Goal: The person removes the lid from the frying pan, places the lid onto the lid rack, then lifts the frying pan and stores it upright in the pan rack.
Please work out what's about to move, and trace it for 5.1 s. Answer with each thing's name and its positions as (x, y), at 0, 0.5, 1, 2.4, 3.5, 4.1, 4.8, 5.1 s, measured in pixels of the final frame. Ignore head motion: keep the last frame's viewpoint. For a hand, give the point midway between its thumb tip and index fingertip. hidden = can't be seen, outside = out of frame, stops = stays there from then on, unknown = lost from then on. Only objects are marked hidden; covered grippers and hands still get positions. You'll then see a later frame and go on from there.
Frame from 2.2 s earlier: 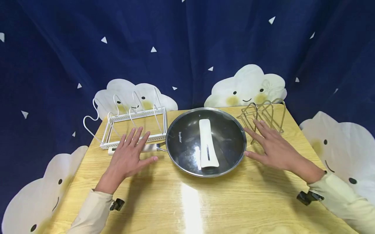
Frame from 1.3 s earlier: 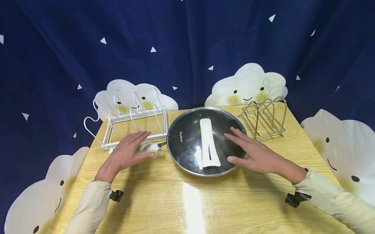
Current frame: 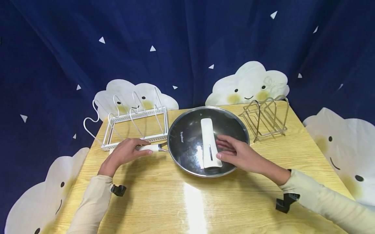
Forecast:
glass lid with white handle: (208, 141) (208, 141) (208, 141) (209, 141) (209, 141) (210, 136) (215, 127) (223, 119)
left hand: (153, 149) (153, 149) (153, 149) (153, 150) (153, 149) (153, 149) (154, 138) (159, 135)
right hand: (219, 144) (216, 146) (212, 148) (204, 150) (205, 150) (207, 146) (211, 140) (218, 136)

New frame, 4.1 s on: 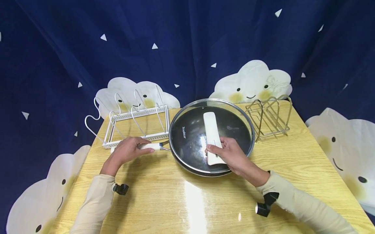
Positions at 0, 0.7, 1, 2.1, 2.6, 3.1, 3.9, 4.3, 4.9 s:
glass lid with white handle: (212, 136) (217, 126) (225, 119) (261, 103) (277, 99) (300, 93) (328, 84) (338, 81) (342, 76)
left hand: (154, 147) (155, 137) (160, 133) (190, 118) (205, 111) (221, 102) (241, 99) (245, 100) (254, 101)
right hand: (209, 145) (213, 139) (221, 135) (253, 123) (269, 118) (288, 112) (312, 106) (322, 103) (325, 102)

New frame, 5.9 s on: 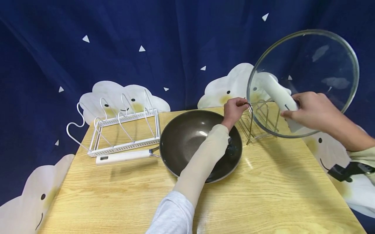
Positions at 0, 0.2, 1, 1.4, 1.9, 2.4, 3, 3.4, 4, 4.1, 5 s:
glass lid with white handle: (303, 84) (297, 85) (288, 91) (284, 92) (283, 93) (281, 93) (278, 93) (275, 94) (270, 94) (269, 95) (263, 96)
right hand: (285, 111) (281, 112) (276, 116) (274, 116) (273, 117) (272, 116) (272, 117) (270, 118) (264, 121) (263, 121) (256, 123)

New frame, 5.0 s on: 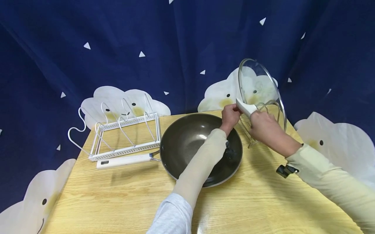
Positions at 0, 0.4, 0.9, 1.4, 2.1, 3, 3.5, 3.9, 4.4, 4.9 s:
left hand: (243, 110) (243, 110) (235, 106) (211, 110) (157, 130) (121, 147) (119, 155) (118, 158) stops
right hand: (255, 126) (256, 125) (256, 121) (253, 121) (250, 123) (232, 138) (234, 143) (239, 142) stops

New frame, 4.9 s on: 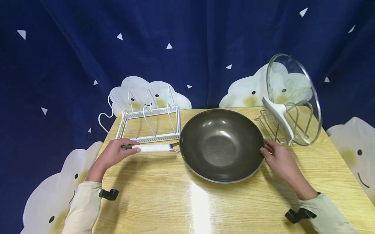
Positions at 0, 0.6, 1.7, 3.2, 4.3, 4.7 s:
black frying pan with white handle: (222, 145) (221, 142) (220, 136) (219, 133) stops
left hand: (141, 147) (142, 150) (145, 159) (151, 169) (157, 178) (160, 182)
right hand: (264, 142) (263, 135) (258, 122) (254, 116) (249, 112) (248, 110)

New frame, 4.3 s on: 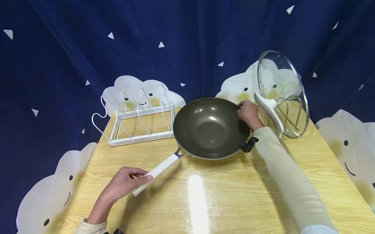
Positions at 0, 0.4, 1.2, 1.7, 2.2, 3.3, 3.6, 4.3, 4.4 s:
left hand: (152, 176) (155, 180) (161, 185) (167, 186) (173, 186) (185, 190) (191, 192) (203, 194) (205, 193)
right hand: (242, 108) (240, 107) (237, 104) (235, 102) (233, 100) (229, 97) (226, 96) (222, 94) (222, 93)

